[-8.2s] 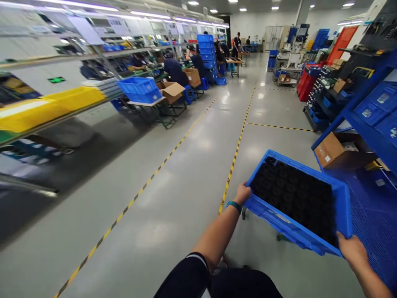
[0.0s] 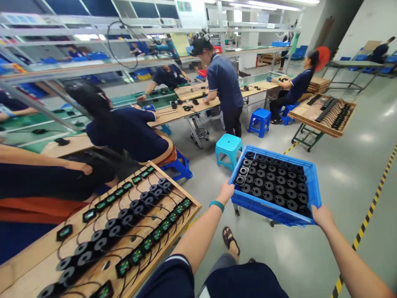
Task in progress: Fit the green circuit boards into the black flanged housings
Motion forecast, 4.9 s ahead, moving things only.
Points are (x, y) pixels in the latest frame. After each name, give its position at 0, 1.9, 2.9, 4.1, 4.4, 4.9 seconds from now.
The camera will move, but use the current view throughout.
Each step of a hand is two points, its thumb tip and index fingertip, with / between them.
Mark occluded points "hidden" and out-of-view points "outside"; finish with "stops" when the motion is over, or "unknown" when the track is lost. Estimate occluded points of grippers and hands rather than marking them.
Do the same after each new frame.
blue crate of black housings: (274, 186) (222, 113) (216, 106) (217, 89) stops
green metal cart: (264, 220) (235, 165) (219, 169) (209, 163) stops
teal plastic stool: (229, 149) (229, 149) hidden (231, 139) stops
black flanged housing: hidden hidden hidden (212, 111) (221, 103) (234, 100)
black flanged housing: hidden hidden hidden (213, 110) (223, 101) (236, 100)
small black round cap: hidden hidden hidden hidden (225, 99) (239, 99)
left hand: (234, 186)/(235, 182) (204, 138)/(195, 142) (220, 122)/(217, 127) (212, 108)/(212, 113) (222, 102)/(224, 104) (234, 98)/(234, 103)
right hand: (313, 204)/(317, 207) (244, 128)/(235, 128) unknown

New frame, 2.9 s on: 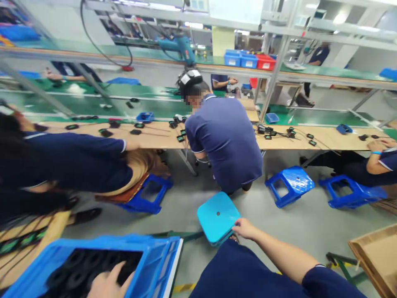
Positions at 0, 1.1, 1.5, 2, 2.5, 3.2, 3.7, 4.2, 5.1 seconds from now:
blue crate of black housings: (93, 272) outside stops
green metal cart: (177, 240) (176, 217) stops
black flanged housing: hidden (101, 258) (136, 252) (214, 216) (258, 195) (207, 170) (225, 133) (235, 120) (230, 110)
black flanged housing: hidden (118, 244) (154, 240) (225, 215) (264, 193) (214, 171) (230, 135) (240, 122) (232, 109)
small black round cap: hidden hidden (166, 231) (236, 213) (271, 196) (251, 151) (289, 114) (292, 108) hidden
left hand: (137, 261)/(136, 255) (99, 256)/(114, 247) (133, 255)/(153, 246) (210, 222)/(215, 219) (261, 194)/(258, 195) (208, 172)/(208, 171) (227, 134)/(226, 135) (236, 122)/(237, 122) (229, 107)/(230, 111)

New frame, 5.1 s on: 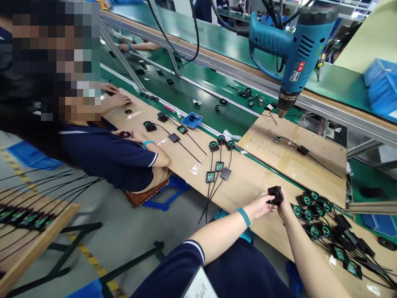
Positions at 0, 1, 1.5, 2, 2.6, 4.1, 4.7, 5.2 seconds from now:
blue crate of black housings: (93, 291) outside outside outside outside outside stops
green metal cart: (133, 265) (147, 288) (163, 285) (177, 281) (151, 296) outside stops
black flanged housing: (274, 195) (286, 152) (257, 170) (256, 183) stops
black flanged housing: (278, 196) (289, 151) (260, 172) (259, 184) (260, 180) (267, 193) stops
black flanged housing: hidden hidden hidden hidden hidden (190, 268) (279, 212) (279, 205)
black flanged housing: hidden hidden hidden hidden hidden (206, 270) (295, 218) (301, 212)
left hand: (276, 195)/(273, 190) outside unknown
right hand: (283, 187)/(272, 190) (283, 153)/(293, 150) (257, 174)/(265, 171) (255, 188)/(261, 182) (250, 192)/(257, 176) (209, 276)/(204, 251) (290, 223)/(289, 211) (296, 215)/(300, 209)

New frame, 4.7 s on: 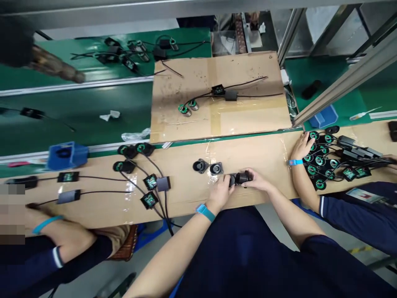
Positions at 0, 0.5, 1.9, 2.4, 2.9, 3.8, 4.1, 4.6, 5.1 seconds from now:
black flanged housing: (232, 180) (232, 171) stops
black flanged housing: (245, 177) (250, 166) (247, 163) stops
small black round cap: hidden hidden (165, 196) (81, 176) hidden hidden hidden hidden hidden
left hand: (231, 184)/(231, 179) (233, 176)/(233, 173) (159, 183)/(174, 187) (77, 167)/(83, 168) (14, 168)/(21, 170) outside outside outside outside
right hand: (242, 185)/(241, 172) (249, 170)/(251, 160) (218, 168)/(229, 173) (162, 203)/(172, 193) (201, 210)/(210, 204) outside outside outside outside

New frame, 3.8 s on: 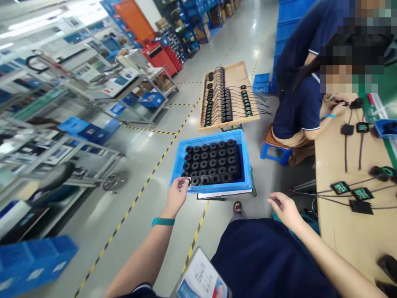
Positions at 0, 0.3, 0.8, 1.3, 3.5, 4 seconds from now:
bunch of black flanged housings: (200, 180) (200, 180) (200, 180) (205, 183) (311, 274) outside
pair of black flanged housings: (230, 177) (230, 177) (230, 177) (226, 183) outside outside
left hand: (188, 181)/(186, 179) (198, 182)/(199, 177) (188, 179)/(190, 175) (189, 179)/(196, 182) outside outside
right hand: (269, 200)/(269, 197) (218, 179)/(220, 175) (210, 177)/(217, 172) (199, 191)/(212, 179) outside outside

